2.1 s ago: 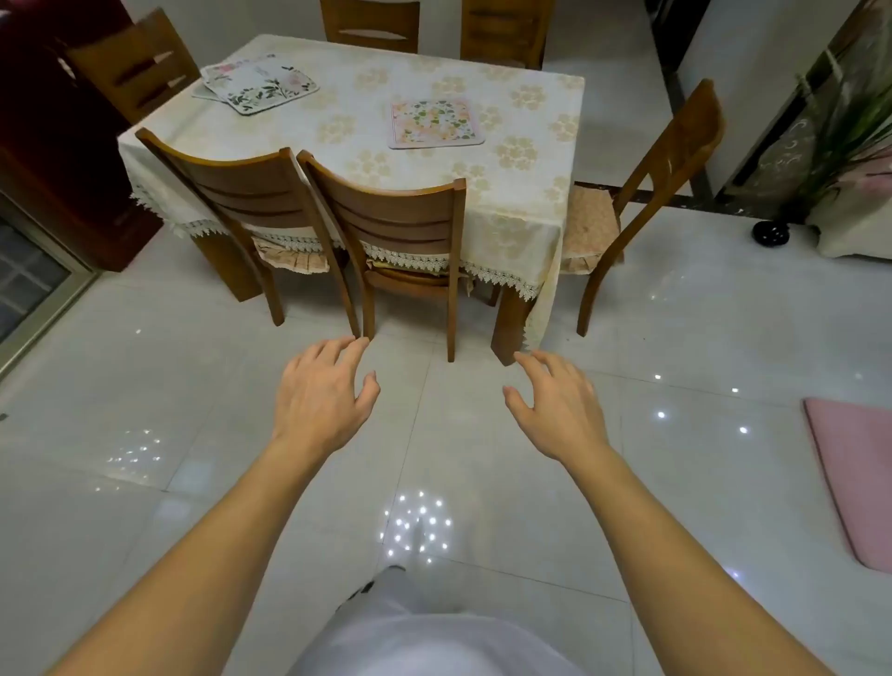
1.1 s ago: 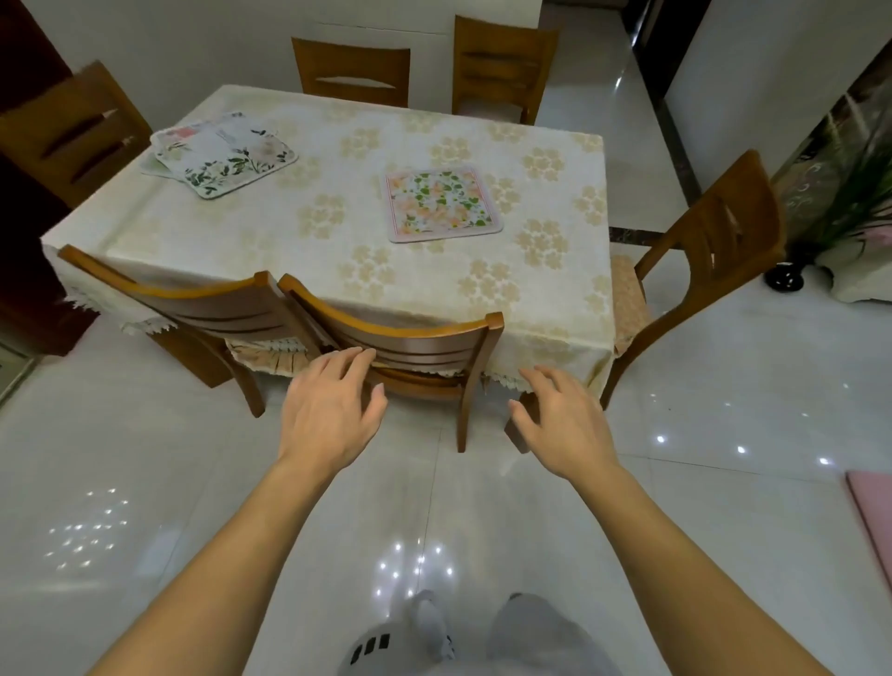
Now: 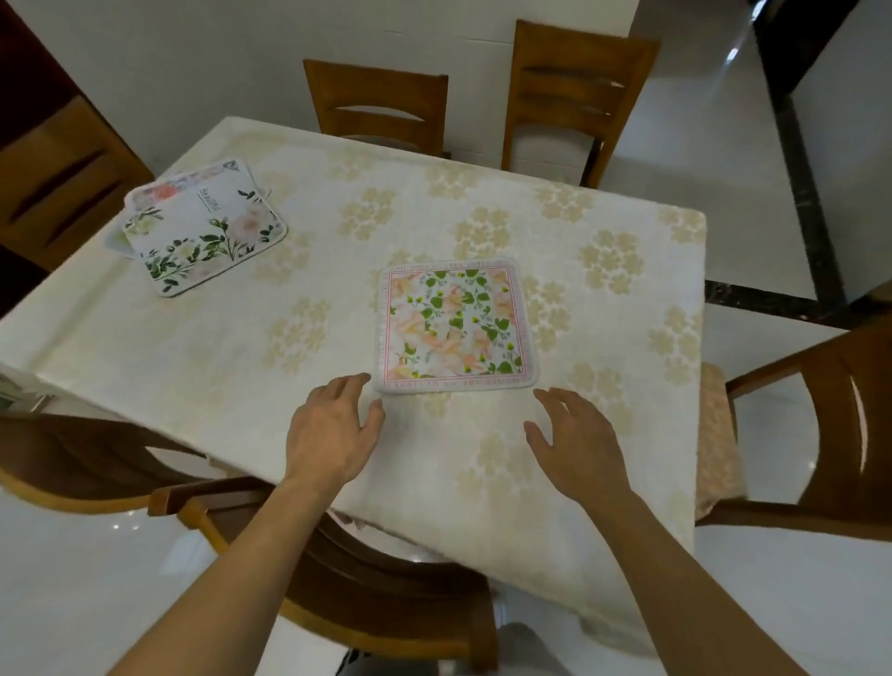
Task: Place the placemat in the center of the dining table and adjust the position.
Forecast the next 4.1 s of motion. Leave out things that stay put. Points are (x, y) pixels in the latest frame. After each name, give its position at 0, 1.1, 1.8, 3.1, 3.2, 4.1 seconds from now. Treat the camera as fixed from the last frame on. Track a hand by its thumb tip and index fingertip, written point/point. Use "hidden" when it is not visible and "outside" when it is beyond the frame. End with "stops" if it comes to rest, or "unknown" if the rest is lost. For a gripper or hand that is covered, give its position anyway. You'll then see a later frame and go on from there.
pink-bordered floral placemat: (454, 323) (451, 321) (449, 322) (433, 354) (430, 364) (416, 409)
left hand: (375, 403)/(362, 378) (390, 316)/(370, 313) (422, 373)/(412, 344) (378, 412)/(402, 382) (370, 423)/(396, 394) (358, 481)/(381, 441)
right hand: (531, 424)/(543, 391) (510, 323)/(526, 324) (501, 335)/(513, 317) (458, 442)/(452, 395) (451, 454)/(446, 407) (404, 502)/(430, 456)

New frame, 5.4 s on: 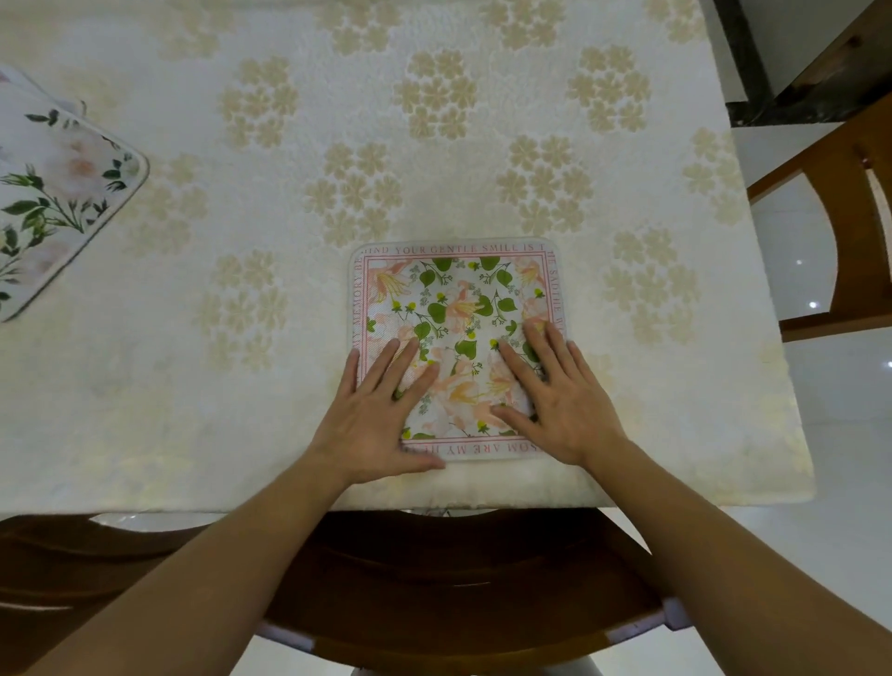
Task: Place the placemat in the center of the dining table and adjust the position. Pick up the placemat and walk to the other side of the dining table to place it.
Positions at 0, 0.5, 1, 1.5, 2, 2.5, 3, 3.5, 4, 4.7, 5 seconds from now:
left hand: (445, 460)/(432, 363) (446, 463)/(435, 370) (440, 458)/(428, 368) (436, 459)/(425, 369) (439, 459)/(425, 366) (405, 414)/(400, 354) (369, 428)/(347, 375) (351, 535)/(305, 483) outside outside outside
right hand: (498, 404)/(509, 340) (497, 427)/(511, 357) (487, 458)/(501, 365) (483, 457)/(496, 364) (482, 456)/(496, 364) (475, 395)/(477, 338) (468, 407)/(461, 340) (444, 490)/(420, 417) (290, 622)/(253, 547) outside outside

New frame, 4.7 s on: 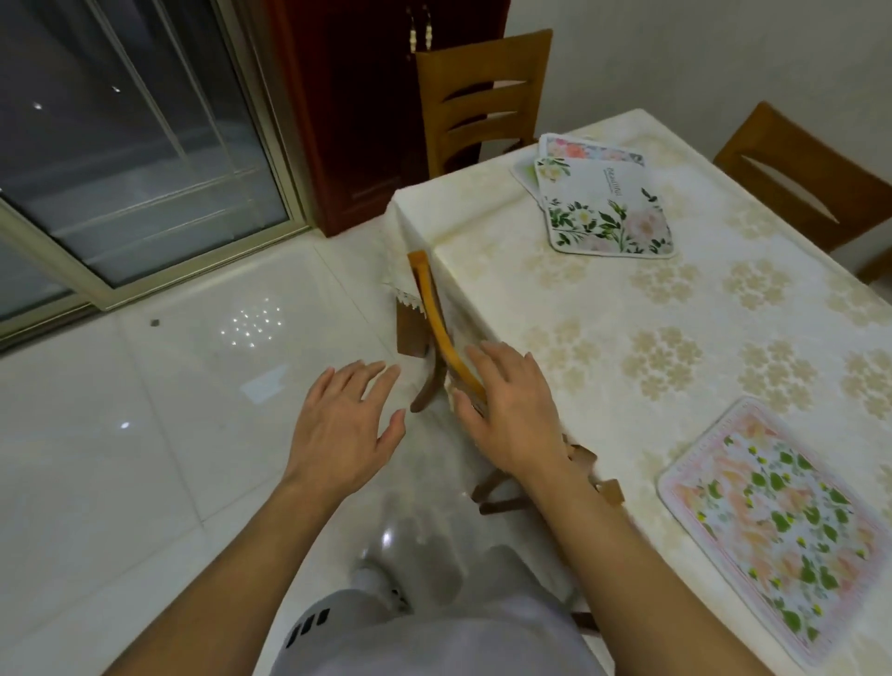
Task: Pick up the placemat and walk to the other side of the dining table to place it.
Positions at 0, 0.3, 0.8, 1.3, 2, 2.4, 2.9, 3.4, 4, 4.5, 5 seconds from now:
white "Beautiful" rose placemat: (604, 206) (604, 206) (604, 206) (604, 206) (604, 206) (604, 206) (604, 206) (604, 206) (596, 206) (596, 196) (582, 175)
left hand: (400, 411)/(388, 374) (330, 357)/(322, 329) (306, 214)/(301, 197) (336, 141)/(340, 130) (370, 60)/(386, 61) (440, 63)/(459, 61) (533, 101)/(551, 102) (587, 141)/(585, 142) (593, 159)/(590, 161) (606, 147)/(596, 149) (602, 124)/(590, 130)
right hand: (459, 389)/(470, 353) (394, 336)/(408, 302) (358, 216)/(373, 196) (375, 142)/(389, 136) (403, 92)/(427, 92) (455, 110)/(478, 114) (526, 160)/(550, 167) (581, 211)/(603, 222) (602, 234)/(614, 256) (623, 229)/(612, 238) (598, 206)/(585, 211)

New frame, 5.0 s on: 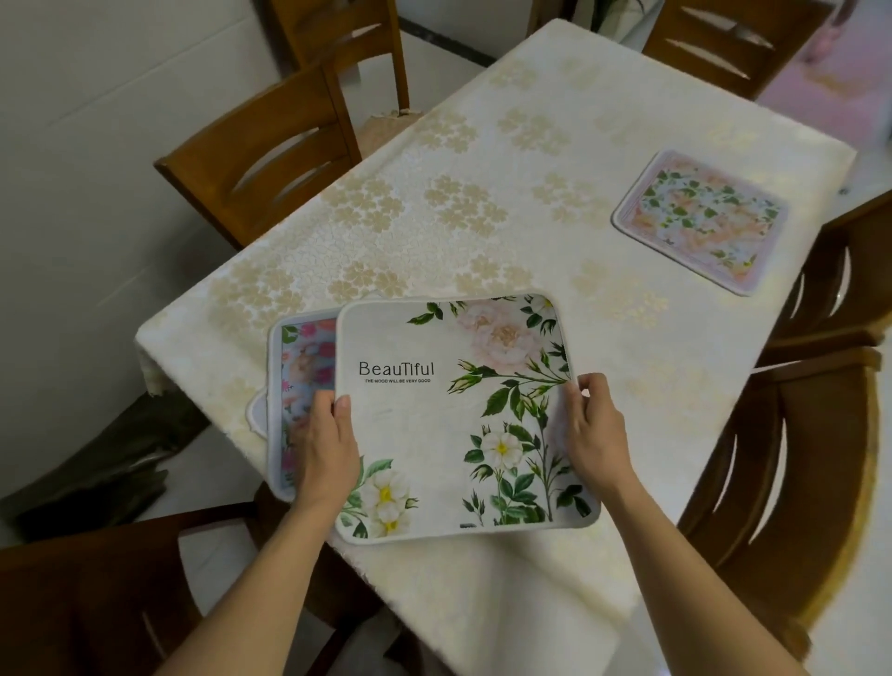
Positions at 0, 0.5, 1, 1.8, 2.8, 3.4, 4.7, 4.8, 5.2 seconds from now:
white "Beautiful" rose placemat: (460, 415) (519, 486) (589, 640) outside outside outside outside outside outside
left hand: (342, 398)/(344, 418) (394, 438)/(391, 455) (474, 525)/(464, 537) outside outside outside outside outside outside
right hand: (568, 383)/(568, 400) (658, 474)/(643, 481) outside outside outside outside outside outside outside

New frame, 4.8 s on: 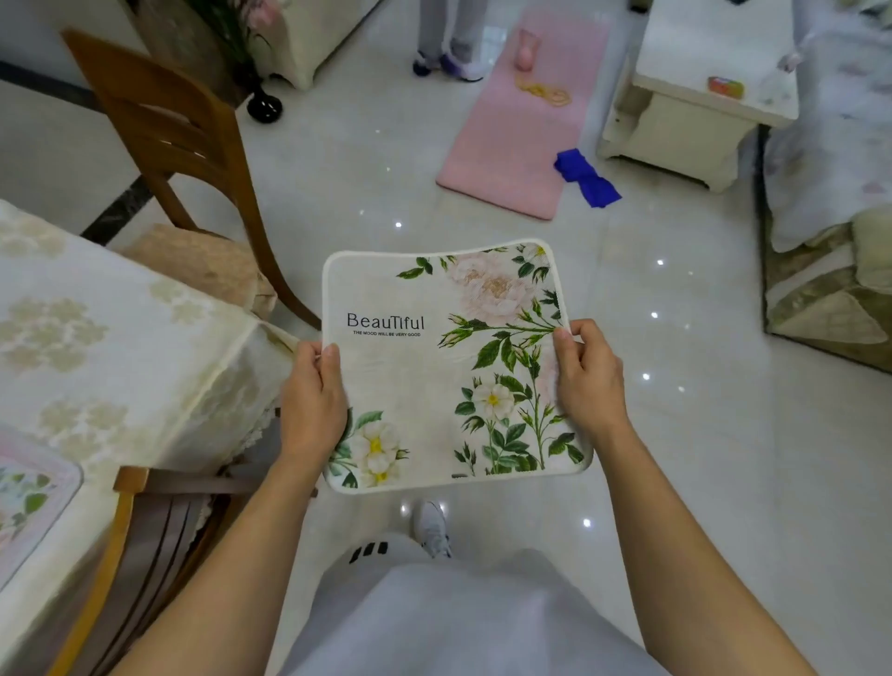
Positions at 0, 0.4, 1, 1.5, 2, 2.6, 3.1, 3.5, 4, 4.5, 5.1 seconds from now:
white "Beautiful" rose placemat: (450, 367) (395, 265) (350, 132) (249, 116) (104, 95) (20, 130) (6, 151) (1, 185) outside outside outside
left hand: (330, 345)/(335, 367) (283, 269)/(290, 287) (259, 153)/(269, 174) (165, 152)/(181, 173) (34, 152)/(61, 166) outside/(15, 178) (30, 178)/(53, 173) (39, 210)/(67, 215) (3, 261)/(30, 264) (7, 314)/(30, 318) (55, 231)/(23, 276)
right hand: (562, 328)/(554, 340) (484, 223)/(481, 238) (405, 85)/(407, 100) (276, 52)/(282, 65) (98, 15)/(109, 27) outside outside outside outside outside outside

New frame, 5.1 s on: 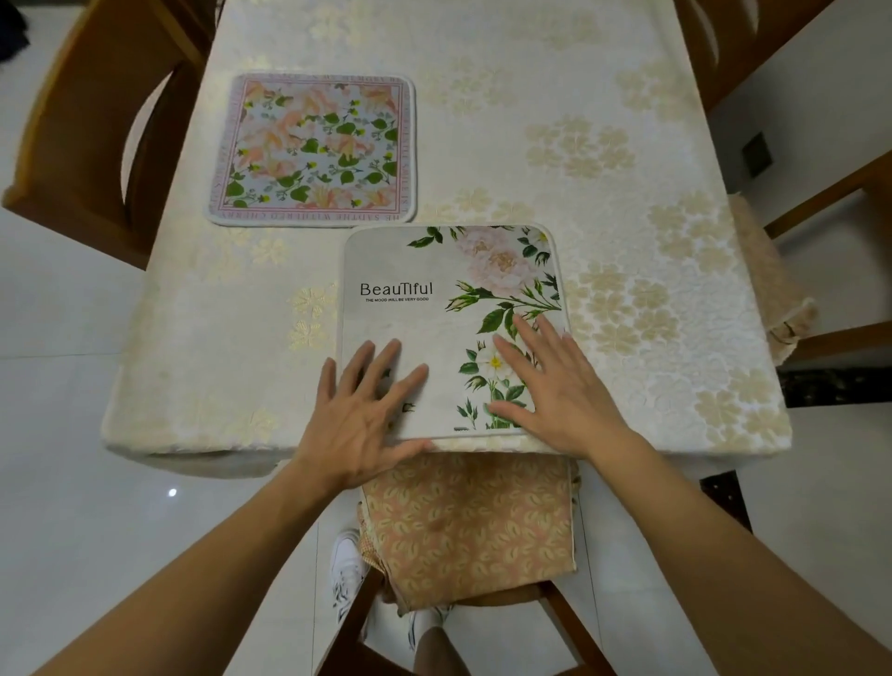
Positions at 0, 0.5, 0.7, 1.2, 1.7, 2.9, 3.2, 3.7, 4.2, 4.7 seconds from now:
left hand: (430, 441)/(419, 366) (426, 434)/(423, 360) (428, 426)/(424, 354) (427, 442)/(424, 371) (427, 442)/(424, 371) (427, 441)/(425, 372) (426, 439)/(425, 371) (429, 429)/(424, 363) (417, 415)/(411, 356) (344, 438)/(338, 372)
right hand: (491, 401)/(500, 333) (487, 438)/(505, 356) (492, 427)/(506, 348) (493, 440)/(507, 362) (498, 430)/(508, 366) (501, 433)/(511, 369) (498, 435)/(509, 371) (494, 415)/(507, 359) (494, 406)/(505, 354) (471, 423)/(489, 364)

